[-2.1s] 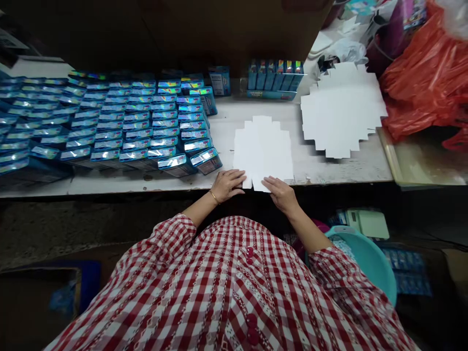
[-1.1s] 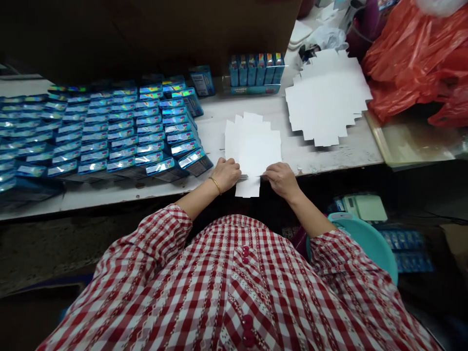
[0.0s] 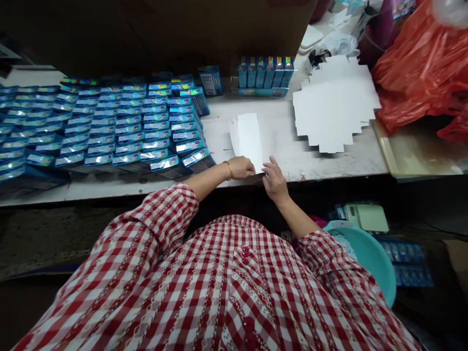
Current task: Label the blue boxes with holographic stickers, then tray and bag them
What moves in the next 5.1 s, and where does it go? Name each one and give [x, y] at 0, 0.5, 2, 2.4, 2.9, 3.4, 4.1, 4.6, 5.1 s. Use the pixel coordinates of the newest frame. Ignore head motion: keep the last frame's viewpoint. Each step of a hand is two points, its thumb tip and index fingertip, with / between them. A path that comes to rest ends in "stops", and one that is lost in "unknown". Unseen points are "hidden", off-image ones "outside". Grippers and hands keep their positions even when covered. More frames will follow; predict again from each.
white and teal cardboard tray: [249, 144] [250, 143] [245, 183] [248, 184] [247, 186] [246, 189] [247, 190] [249, 178] [258, 157]
left hand: [252, 174]/[252, 177] [250, 170]/[251, 170] [232, 155]/[236, 149] [240, 162]/[244, 162] [244, 155]/[244, 159] [247, 159]/[242, 155] [241, 161]/[244, 157] [245, 171]/[245, 151] [246, 171]/[251, 165]
right hand: [266, 175]/[258, 170] [262, 175]/[255, 171] [252, 163]/[244, 161] [265, 156]/[265, 152] [260, 157]/[255, 153] [258, 161]/[264, 143] [252, 157]/[253, 161] unknown

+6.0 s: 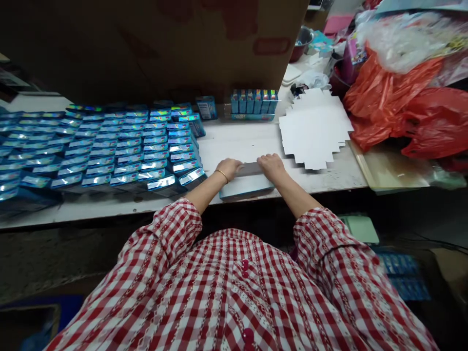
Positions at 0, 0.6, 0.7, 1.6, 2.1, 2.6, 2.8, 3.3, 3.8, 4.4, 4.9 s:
white and teal cardboard tray: [247, 182] [247, 184] [247, 183] [243, 171] [241, 167] stops
single blue box: [165, 185] [165, 185] [165, 185] [165, 185] [165, 185] [165, 185] [165, 185] [167, 188] [146, 204] [146, 204] [145, 208]
left hand: [241, 166]/[241, 168] [237, 177]/[237, 173] [235, 176]/[236, 174] [233, 184]/[229, 169] [182, 201]/[177, 191] [180, 191]/[176, 176] [185, 178]/[166, 163] [194, 179]/[187, 161] [179, 194]/[176, 180] [162, 196]/[165, 187] [142, 215]/[134, 213]
right hand: [262, 165]/[260, 164] [258, 176]/[254, 172] [257, 175]/[254, 172] [251, 171]/[252, 159] [172, 176]/[170, 156] [184, 173]/[180, 158] [191, 154]/[190, 139] [197, 155]/[193, 146] [206, 152]/[210, 140] [173, 207]/[169, 201] [150, 204]/[149, 201]

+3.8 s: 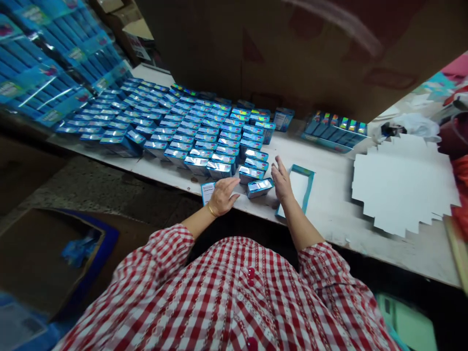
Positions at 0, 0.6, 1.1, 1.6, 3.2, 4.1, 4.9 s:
single blue box: [209, 193] [209, 193] [200, 192] [193, 173] stops
bunch of four blue boxes: [255, 173] [255, 173] [255, 173] [255, 173] [262, 176] [317, 181] [320, 179]
left hand: [236, 196]/[238, 181] [225, 193]/[227, 184] [195, 197]/[188, 192] [191, 180]/[180, 170] [267, 197]/[254, 157] [310, 204]/[309, 166] [254, 173]/[244, 155]
right hand: [276, 167]/[281, 154] [229, 207]/[226, 198] [205, 191]/[204, 187] [227, 199]/[223, 188] unknown

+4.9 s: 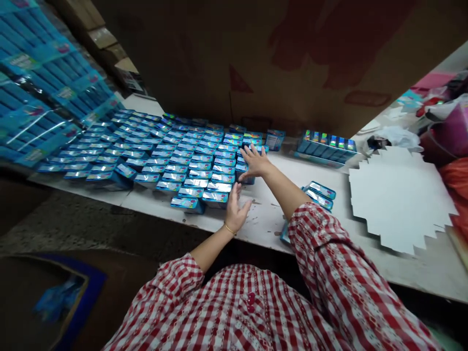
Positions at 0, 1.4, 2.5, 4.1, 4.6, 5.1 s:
white and teal cardboard tray: [289, 231] [289, 231] [303, 231] [306, 237] stops
pair of blue boxes: [246, 169] [286, 213] [304, 229] [315, 235] stops
clear plastic bag: hidden hidden hidden outside outside [375, 269]
clear plastic bag: hidden hidden hidden outside outside [356, 257]
left hand: [251, 199]/[239, 182] [267, 231]/[267, 224] [285, 240]/[291, 231] [346, 224]/[346, 203] [351, 225]/[350, 210] [367, 231]/[365, 217]
right hand: [237, 176]/[240, 149] [277, 223]/[288, 190] [307, 244]/[311, 221] outside outside [368, 228]/[372, 229]

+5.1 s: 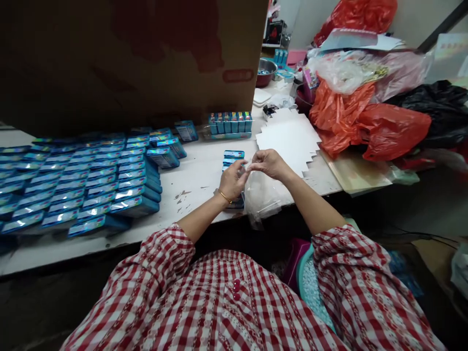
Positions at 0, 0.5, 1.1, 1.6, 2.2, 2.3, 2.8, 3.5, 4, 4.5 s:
white and teal cardboard tray: [233, 200] [233, 200] [233, 200] [233, 200] [233, 200] [233, 200] [233, 200] [213, 205] [189, 195] [189, 195]
bunch of four blue boxes: [233, 166] [233, 166] [233, 166] [233, 166] [233, 166] [233, 166] [233, 166] [215, 195] [208, 193] [208, 193]
pair of blue boxes: [233, 191] [233, 191] [233, 191] [233, 191] [233, 191] [233, 191] [233, 191] [216, 231] [210, 231] [210, 231]
clear plastic bag: [260, 195] [219, 188] [223, 182] [225, 184] [229, 155] [231, 118] [232, 132] [213, 162] [213, 162] [208, 164]
clear plastic bag: [262, 195] [297, 117] [288, 150] stops
left hand: [251, 172]/[248, 163] [198, 165]/[195, 164] [210, 179]/[204, 174] [216, 189]/[215, 179] [202, 149]/[199, 136] [199, 136]/[188, 119] [219, 139]/[221, 137] [201, 178]/[203, 176] [197, 189]/[193, 176] [197, 179]/[199, 183]
right hand: [244, 169]/[252, 169] [291, 139]/[284, 133] [241, 184]/[242, 167] [228, 180]/[232, 184] [262, 150]/[264, 148] [270, 134]/[274, 122] [251, 139]/[254, 141] [230, 175]/[230, 178] [227, 184]/[227, 181] [225, 173]/[222, 176]

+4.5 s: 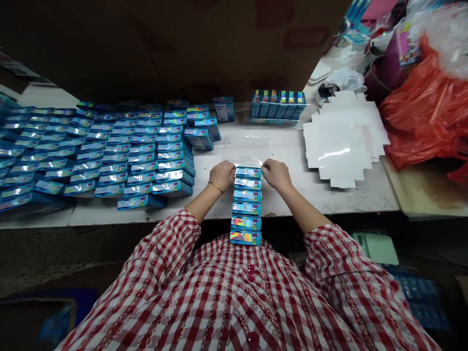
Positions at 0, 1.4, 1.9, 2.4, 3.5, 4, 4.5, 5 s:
white and teal cardboard tray: [246, 212] [246, 212] [246, 212] [246, 212] [244, 189] [254, 193] [258, 190] [290, 87]
bunch of four blue boxes: [248, 191] [248, 191] [248, 191] [248, 191] [248, 160] [262, 173] [266, 167] [307, 64]
pair of blue boxes: [246, 230] [246, 230] [246, 230] [246, 230] [244, 191] [238, 195] [234, 183] [267, 68]
clear plastic bag: [246, 153] [250, 158] [250, 199] [247, 181] [245, 177] [250, 186] [252, 178] [289, 74]
left hand: [234, 170]/[235, 174] [231, 186]/[230, 191] [225, 235]/[221, 241] [224, 207]/[224, 207] [230, 210]/[231, 211] [211, 193]/[208, 197] [224, 175]/[219, 181] [251, 43]/[251, 50]
right hand: [266, 168]/[261, 170] [263, 187]/[263, 193] [267, 243]/[273, 251] [260, 217]/[258, 224] [253, 141]/[256, 137] [278, 158]/[281, 163] [286, 143]/[289, 146] [342, 46]/[348, 46]

